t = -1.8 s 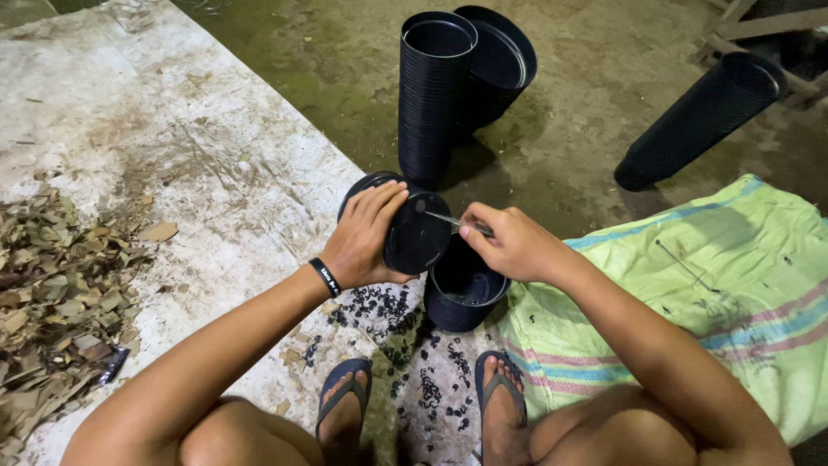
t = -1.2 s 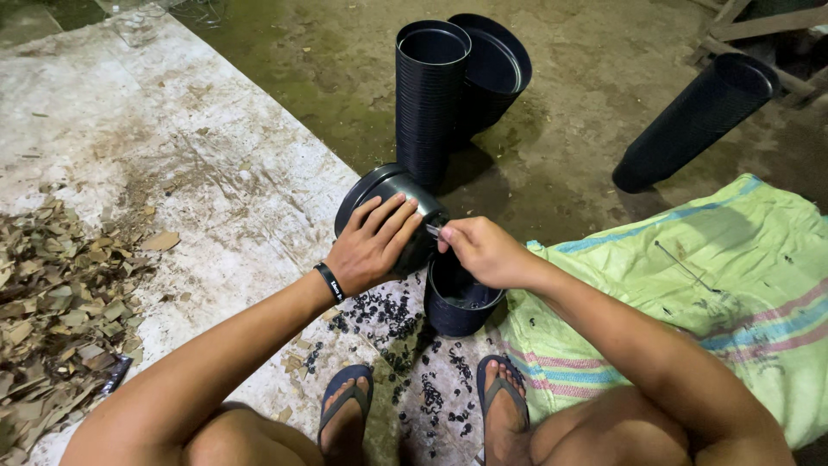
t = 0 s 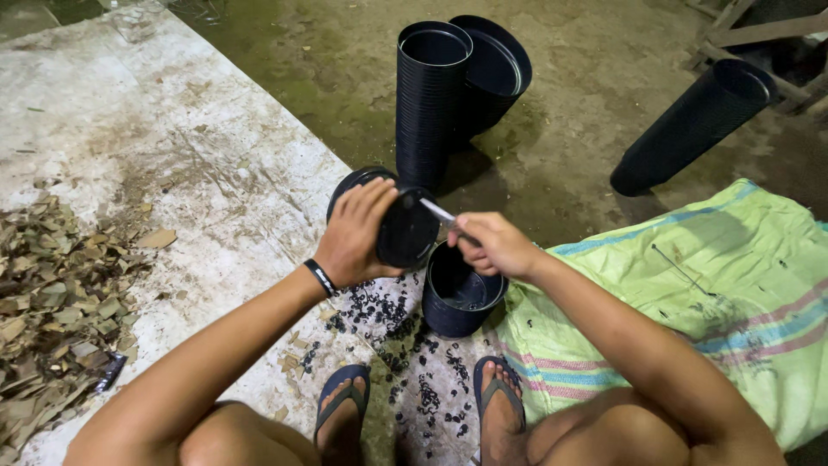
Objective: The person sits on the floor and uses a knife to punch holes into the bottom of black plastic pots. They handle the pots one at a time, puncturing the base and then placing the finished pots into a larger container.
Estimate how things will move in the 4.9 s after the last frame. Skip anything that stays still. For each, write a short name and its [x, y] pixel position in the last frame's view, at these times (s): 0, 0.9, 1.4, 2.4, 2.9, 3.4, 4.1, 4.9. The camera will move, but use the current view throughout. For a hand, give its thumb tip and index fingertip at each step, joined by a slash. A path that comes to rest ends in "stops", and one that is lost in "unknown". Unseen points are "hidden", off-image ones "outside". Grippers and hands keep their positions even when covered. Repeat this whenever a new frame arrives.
small knife: [446, 219] [445, 244] [442, 242] [438, 229] [439, 245] [436, 236] stops
black plastic pot: [386, 220] [399, 235] [387, 228] [377, 211] [372, 208] [375, 207] [374, 201] [382, 209]
left hand: [405, 271]/[392, 187] [400, 282]/[387, 189] [397, 272]/[400, 190] [397, 267]/[390, 185] [394, 261]/[392, 193] [398, 260]/[394, 191] [394, 252]/[389, 193] [395, 254]/[354, 165]
right hand: [463, 220]/[457, 244] [461, 256]/[459, 237] [449, 251]/[467, 242] [465, 246]/[449, 221] [446, 241]/[438, 258] [440, 249]/[441, 238] [452, 230]/[440, 255] [446, 241]/[443, 247]

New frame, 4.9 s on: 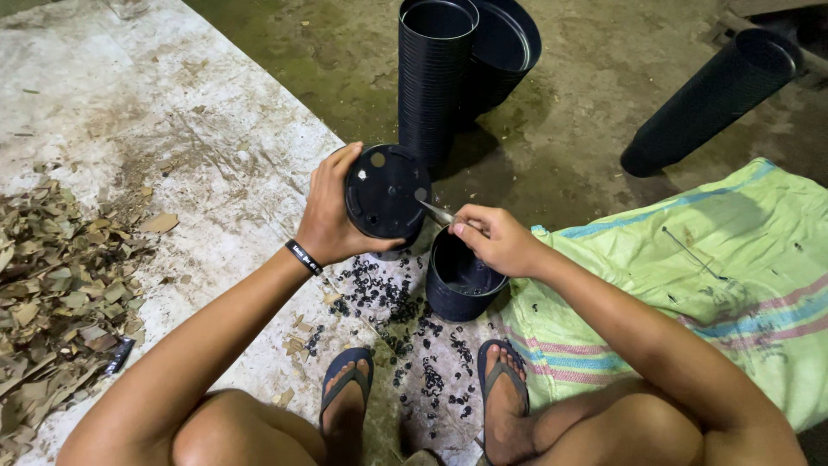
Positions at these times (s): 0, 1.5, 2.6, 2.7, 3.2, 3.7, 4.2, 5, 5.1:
small knife: [444, 216] [420, 239] [422, 236] [419, 239] [421, 241] [420, 240] [430, 241] stops
black plastic pot: [387, 193] [378, 200] [378, 177] [376, 180] [379, 178] [382, 179] [399, 205] [390, 212] [392, 215]
left hand: [400, 239]/[358, 147] [402, 257]/[412, 173] [406, 231]/[411, 164] [401, 234]/[408, 168] [407, 231]/[410, 163] [399, 216]/[403, 171] [411, 253]/[375, 161] [417, 251]/[383, 170] [419, 251]/[388, 170]
right hand: [452, 227]/[448, 233] [425, 251]/[444, 245] [440, 252]/[427, 227] [435, 249]/[419, 236] [431, 253]/[427, 242] [438, 243]/[424, 260] [449, 248]/[445, 269] [446, 250]/[451, 249] [447, 250]/[449, 249]

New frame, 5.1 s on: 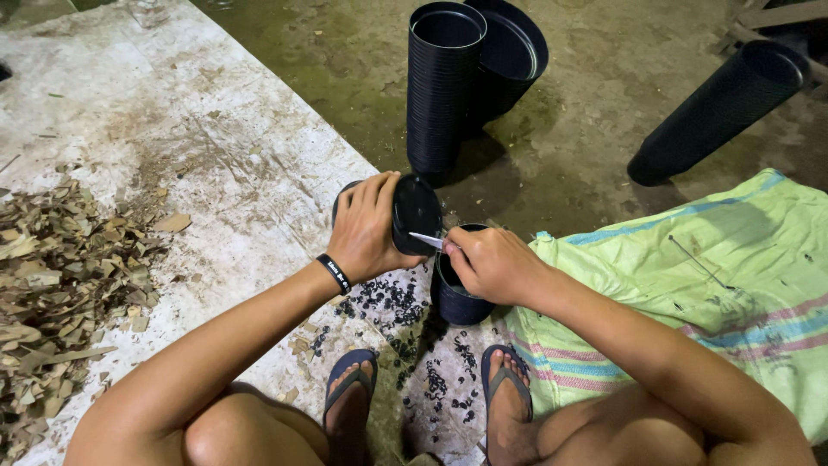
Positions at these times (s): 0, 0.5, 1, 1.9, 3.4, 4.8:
small knife: [436, 242] [433, 250] [439, 244] [425, 236] [512, 181] [511, 214]
black plastic pot: [396, 215] [385, 200] [395, 210] [398, 215] [454, 193] [396, 208]
left hand: [422, 250]/[393, 171] [413, 255]/[403, 176] [418, 251]/[381, 168] [419, 251]/[399, 175] [422, 267]/[384, 173] [401, 255]/[380, 204]
right hand: [450, 250]/[452, 249] [437, 248]/[439, 262] [446, 260]/[448, 244] [456, 254]/[448, 230] [486, 200]/[499, 200] [488, 220]/[488, 226]

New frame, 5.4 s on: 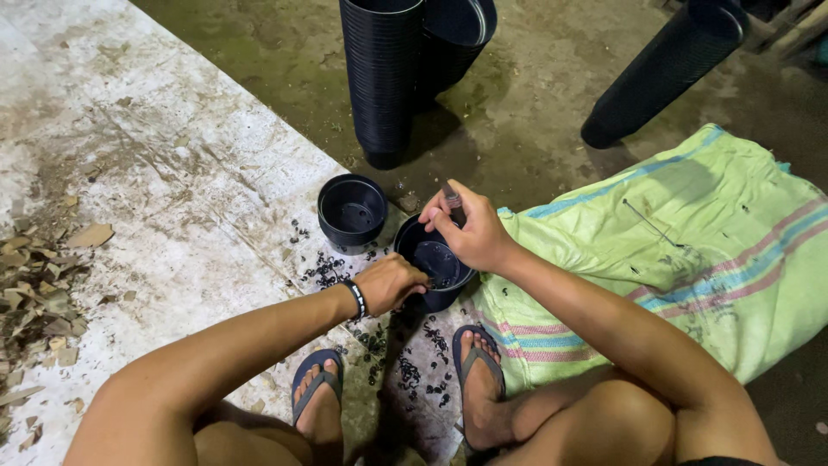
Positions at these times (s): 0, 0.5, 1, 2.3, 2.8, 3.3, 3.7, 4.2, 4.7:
small knife: [453, 201] [452, 195] [450, 194] [452, 185] [435, 214] [445, 192] [444, 200] [441, 200] [417, 220]
black plastic pot: [435, 256] [435, 256] [434, 259] [401, 201] [389, 251] [393, 208] [393, 237] [390, 243] [397, 250]
left hand: [420, 290]/[419, 288] [415, 293]/[416, 292] [411, 295]/[420, 294] [363, 235]/[328, 156] [376, 309]/[383, 192] [389, 262]/[354, 165] [386, 298]/[368, 174] [387, 294]/[378, 188] [390, 299]/[388, 198]
right hand: [433, 211]/[442, 216] [433, 208]/[439, 211] [433, 204]/[448, 211] [420, 250]/[430, 153] [427, 290]/[408, 194] [414, 263]/[426, 161] [424, 281]/[417, 185] [442, 198]/[450, 213] [426, 226]/[440, 220]

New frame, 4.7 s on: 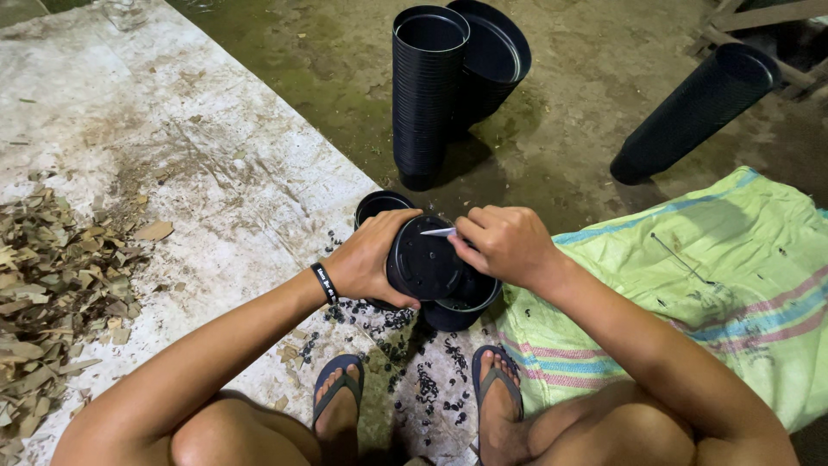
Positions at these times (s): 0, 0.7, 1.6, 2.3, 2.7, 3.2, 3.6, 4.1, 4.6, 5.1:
small knife: [445, 233] [436, 232] [434, 237] [430, 226] [427, 243] [429, 240] [431, 239] [456, 224] [449, 238] [442, 241]
black plastic pot: [424, 259] [427, 264] [391, 231] [385, 212] [388, 216] [390, 213] [389, 213] [399, 239] stops
left hand: [415, 307]/[419, 211] [418, 311]/[423, 219] [397, 284]/[424, 212] [391, 250]/[410, 199] [401, 251]/[417, 206] [399, 237]/[418, 204] [396, 246]/[415, 206] [399, 285]/[387, 194] [398, 288]/[395, 197] [400, 289]/[403, 201]
right hand: [453, 239]/[467, 234] [442, 241]/[453, 222] [436, 234]/[448, 261] [444, 240]/[449, 235] [430, 243]/[425, 259] [432, 248]/[439, 253] [439, 232]/[432, 262] [463, 239]/[462, 232] [461, 250]/[466, 235] [450, 249]/[455, 232]

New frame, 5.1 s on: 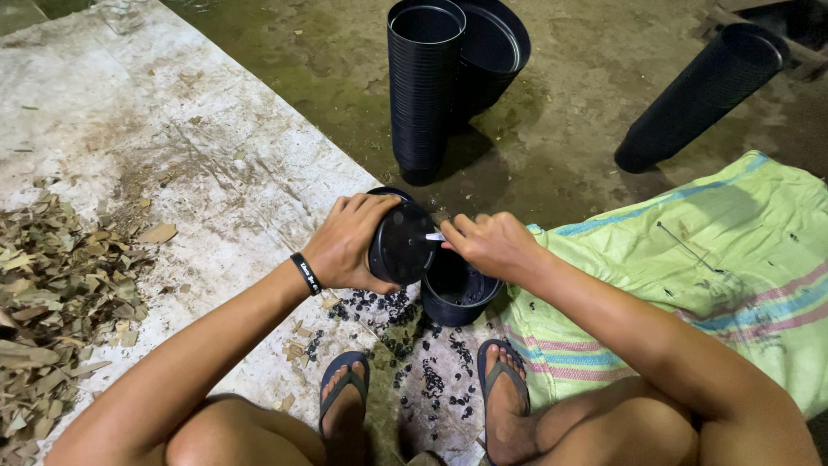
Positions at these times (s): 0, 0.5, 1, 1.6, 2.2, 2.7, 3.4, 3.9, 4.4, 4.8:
small knife: [439, 237] [434, 232] [436, 220] [446, 232] [433, 230] [417, 249] [412, 246] stops
black plastic pot: [399, 239] [377, 219] [374, 213] [375, 208] [375, 210] [391, 225] [371, 208] [369, 206] [367, 195] [368, 192]
left hand: [397, 287]/[397, 198] [365, 278]/[407, 208] [386, 273]/[388, 190] [379, 240]/[396, 204] [386, 255]/[347, 168] [394, 269]/[375, 180] [389, 259]/[399, 184] [388, 259]/[386, 182] [393, 241]/[387, 177] [391, 244]/[389, 178]
right hand: [446, 244]/[452, 227] [439, 231]/[447, 256] [448, 227]/[449, 219] [448, 225]/[444, 240] [436, 238]/[440, 246] [432, 259]/[429, 241] [419, 254]/[433, 249] [417, 246]/[421, 258] [418, 242]/[411, 247] [415, 252]/[426, 248]

